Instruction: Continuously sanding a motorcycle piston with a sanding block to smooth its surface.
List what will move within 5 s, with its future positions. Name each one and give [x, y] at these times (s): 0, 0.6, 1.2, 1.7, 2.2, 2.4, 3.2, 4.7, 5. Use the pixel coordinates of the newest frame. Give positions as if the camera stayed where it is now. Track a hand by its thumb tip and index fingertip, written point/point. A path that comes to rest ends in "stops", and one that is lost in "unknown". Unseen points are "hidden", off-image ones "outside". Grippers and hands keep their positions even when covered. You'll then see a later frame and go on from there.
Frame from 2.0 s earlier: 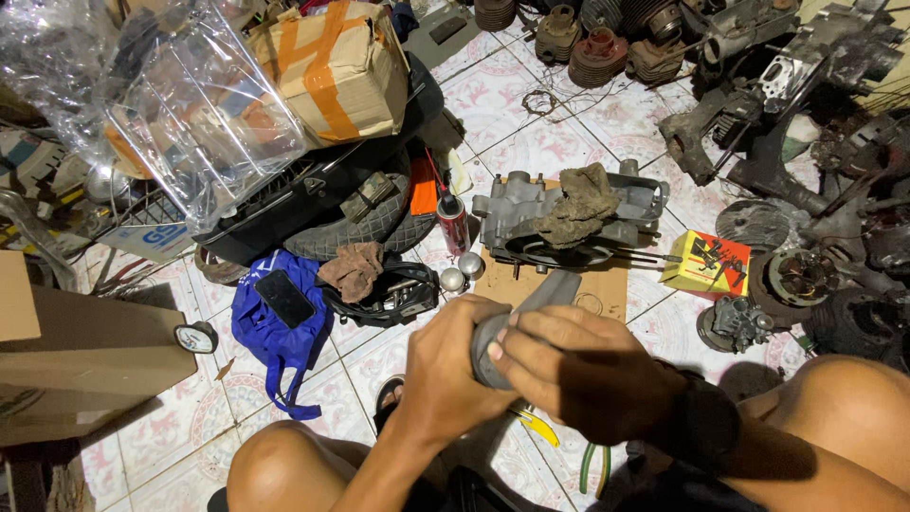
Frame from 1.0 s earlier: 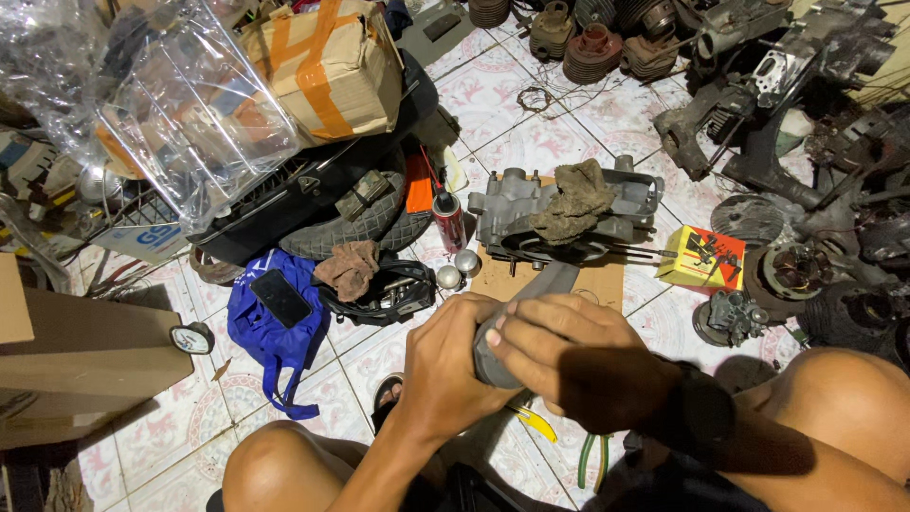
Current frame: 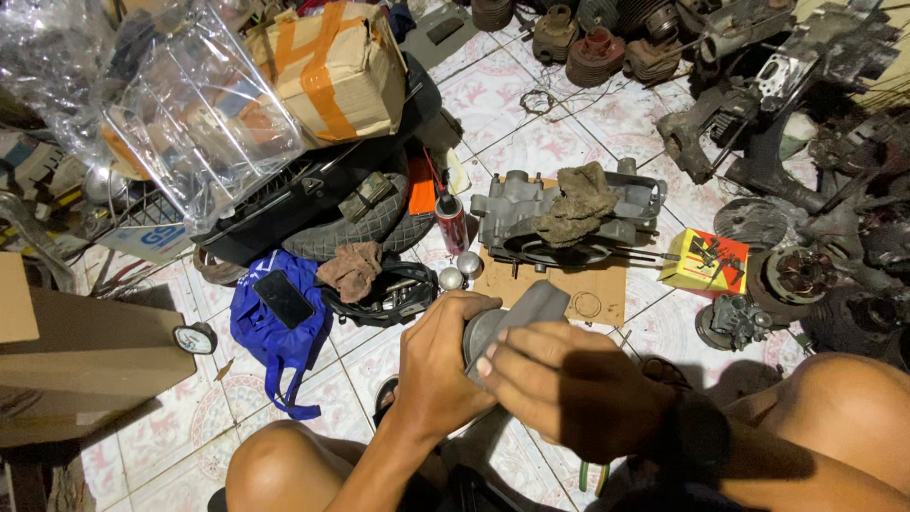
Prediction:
round metal piston: [482, 346] [484, 348] [496, 356] [496, 355] [486, 355] [488, 358] [496, 355] [474, 331] [464, 311]
folded gray sandpaper: [526, 313] [533, 309] [549, 297] [548, 283] [534, 311] [541, 301] [553, 279] [545, 289] [513, 340]
left hand: [500, 355]/[494, 312] [508, 354]/[498, 316] [517, 355]/[498, 320] [531, 362]/[497, 317] [513, 362]/[498, 319] [515, 356]/[496, 316] [529, 365]/[498, 316] [502, 363]/[444, 241] [498, 333]/[400, 242]
right hand: [508, 390]/[488, 366] [524, 387]/[491, 356] [530, 365]/[496, 338] [542, 371]/[496, 340] [519, 388]/[493, 366] [535, 386]/[496, 360] [537, 365]/[501, 340] [570, 298]/[494, 274] [527, 343]/[450, 342]

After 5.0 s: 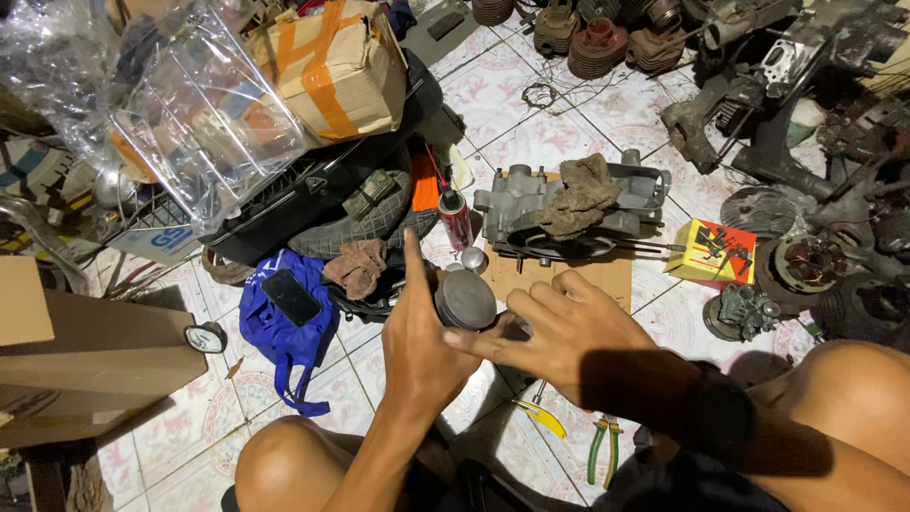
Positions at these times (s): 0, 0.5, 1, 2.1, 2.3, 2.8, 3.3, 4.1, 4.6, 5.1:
round metal piston: [465, 302] [470, 324] [480, 335] [476, 343] [477, 344] [472, 326] [460, 324] [468, 328] [470, 320] [467, 316]
folded gray sandpaper: [515, 329] [560, 294] [559, 317] [546, 302] [530, 319] [546, 309] [548, 337] [537, 344] [537, 338] [542, 308]
left hand: [500, 322]/[400, 233] [506, 332]/[474, 273] [520, 340]/[488, 286] [520, 347]/[487, 296] [520, 348]/[488, 296] [505, 331]/[475, 285] [505, 329]/[466, 279] [513, 334]/[478, 281] [515, 318]/[472, 276] [511, 312]/[468, 272]
right hand: [528, 332]/[451, 332] [562, 286]/[535, 249] [544, 307]/[530, 292] [523, 350]/[505, 338] [528, 346]/[501, 327] [517, 349]/[442, 352] [539, 335]/[477, 312] [522, 328]/[520, 304] [528, 309]/[524, 293] [532, 313]/[536, 254]

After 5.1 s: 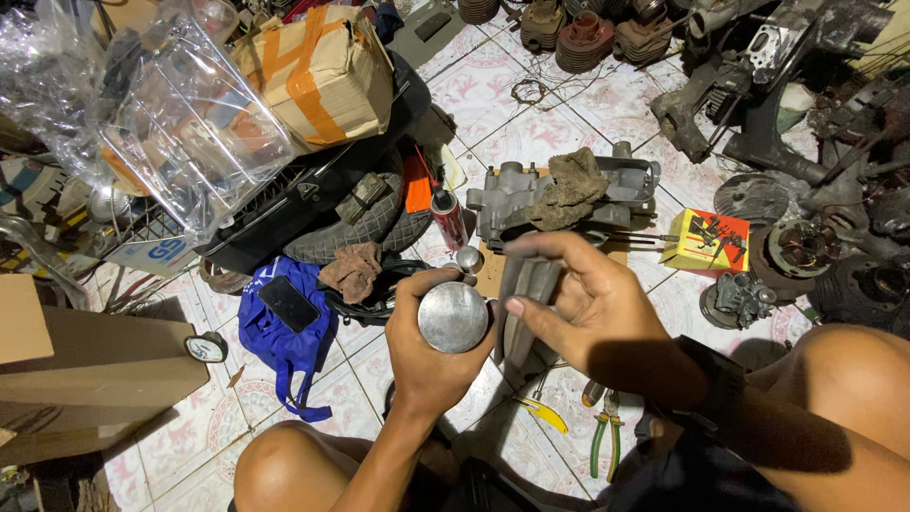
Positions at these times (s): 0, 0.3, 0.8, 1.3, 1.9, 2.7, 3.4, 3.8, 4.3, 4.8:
folded gray sandpaper: [525, 306] [544, 309] [478, 303] [497, 310] [505, 318] [499, 326] [506, 331] [504, 341] [510, 331] [509, 317]
left hand: [496, 312]/[451, 273] [496, 311]/[452, 273] [485, 309]/[429, 276] [498, 318]/[444, 277] [494, 316]/[447, 280] [481, 302]/[437, 285] [497, 319]/[446, 281] [497, 327]/[451, 283] [505, 329]/[453, 285] [504, 330]/[453, 285]
right hand: [514, 311]/[516, 253] [520, 309]/[522, 294] [534, 343]/[491, 317] [501, 328]/[485, 276] [497, 325]/[487, 300] [491, 332]/[491, 310] [501, 331]/[490, 300] [504, 336]/[505, 313] [500, 335]/[504, 320] [502, 333]/[504, 309]

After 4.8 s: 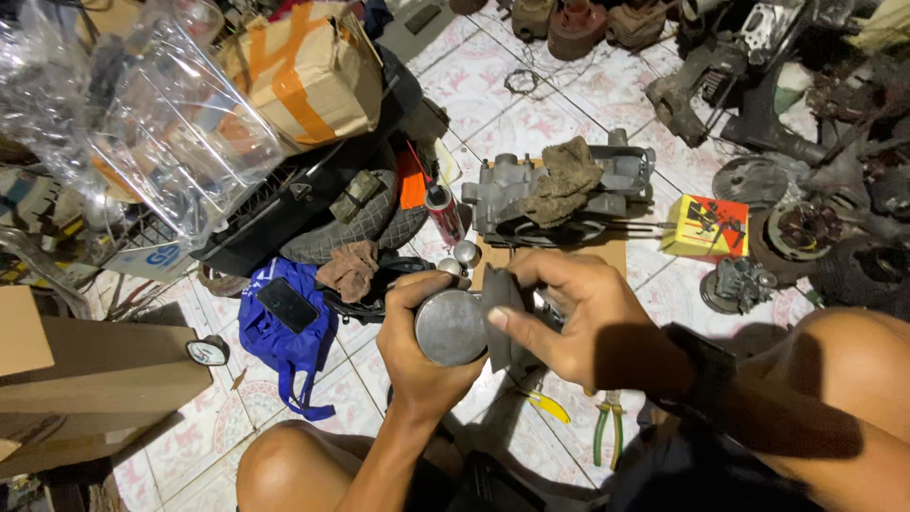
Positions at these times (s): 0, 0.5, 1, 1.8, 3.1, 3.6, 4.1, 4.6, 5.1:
folded gray sandpaper: [502, 316] [501, 321] [493, 349] [491, 338] [499, 334] [505, 328] [498, 344] stops
right hand: [494, 332]/[496, 308] [491, 330]/[503, 314] [489, 336]/[508, 326] [486, 337]/[512, 331] [490, 327]/[518, 315] [496, 329]/[512, 319] [495, 331]/[511, 317] [485, 339]/[516, 333] [484, 341]/[519, 334]

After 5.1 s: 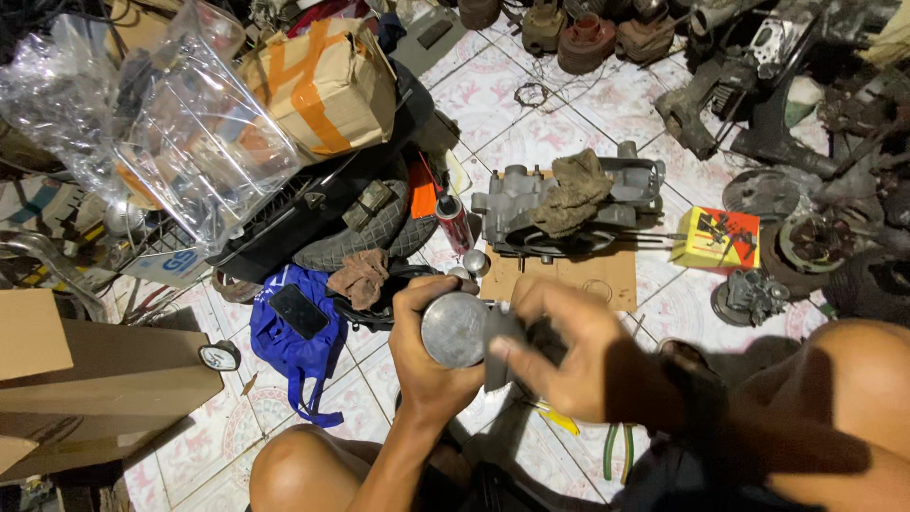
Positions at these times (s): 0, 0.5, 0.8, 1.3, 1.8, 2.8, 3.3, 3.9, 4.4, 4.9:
round metal piston: [455, 330] [455, 326] [457, 326] [455, 324] [455, 326] [466, 333] [474, 335] [478, 338] stops
folded gray sandpaper: [502, 344] [500, 341] [510, 325] [508, 325] [499, 340] [509, 330] [516, 324] [509, 343] stops
left hand: [508, 336]/[450, 285] [506, 332]/[448, 283] [511, 332]/[449, 284] [504, 328]/[448, 283] [508, 329]/[447, 280] [516, 340]/[461, 288] [517, 339]/[470, 289] [509, 340]/[476, 293] stops
right hand: [494, 342]/[528, 336] [489, 343]/[522, 341] [497, 333]/[526, 328] [497, 329]/[526, 324] [494, 333]/[523, 330] [505, 327]/[526, 318] [508, 327]/[541, 315] [506, 331]/[538, 323] [507, 329]/[537, 321] [509, 323]/[541, 311]

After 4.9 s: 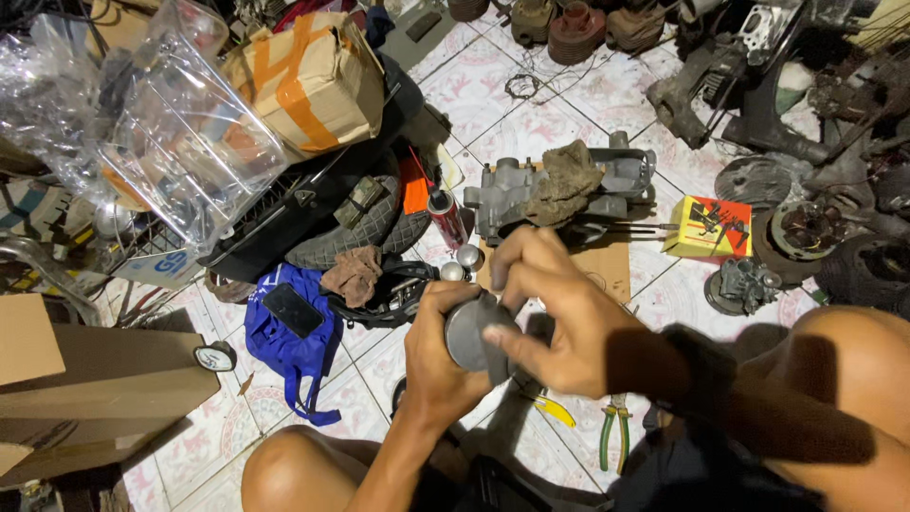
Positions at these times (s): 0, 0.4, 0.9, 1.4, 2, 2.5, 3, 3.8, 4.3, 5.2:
round metal piston: [469, 337] [460, 336] [436, 320] [466, 328] [492, 329] [483, 329] [455, 313] [461, 318] stops
folded gray sandpaper: [495, 336] [522, 284] [521, 293] [521, 301] [516, 272] [491, 290] [466, 289] [467, 293] [472, 283] [475, 304]
left hand: [510, 341]/[470, 292] [503, 344]/[455, 292] [476, 326]/[433, 278] [505, 336]/[465, 285] [512, 333]/[481, 293] [509, 327]/[475, 295] [494, 314]/[451, 281] [494, 319]/[453, 285] [500, 316]/[463, 288] [488, 315]/[455, 288]
right hand: [496, 322]/[526, 310] [526, 291]/[494, 261] [550, 321]/[463, 303] [517, 313]/[512, 262] [499, 295]/[497, 275] [500, 293]/[485, 262] [480, 347]/[470, 300] [482, 338]/[472, 311] [475, 354]/[462, 341] [476, 360]/[461, 357]

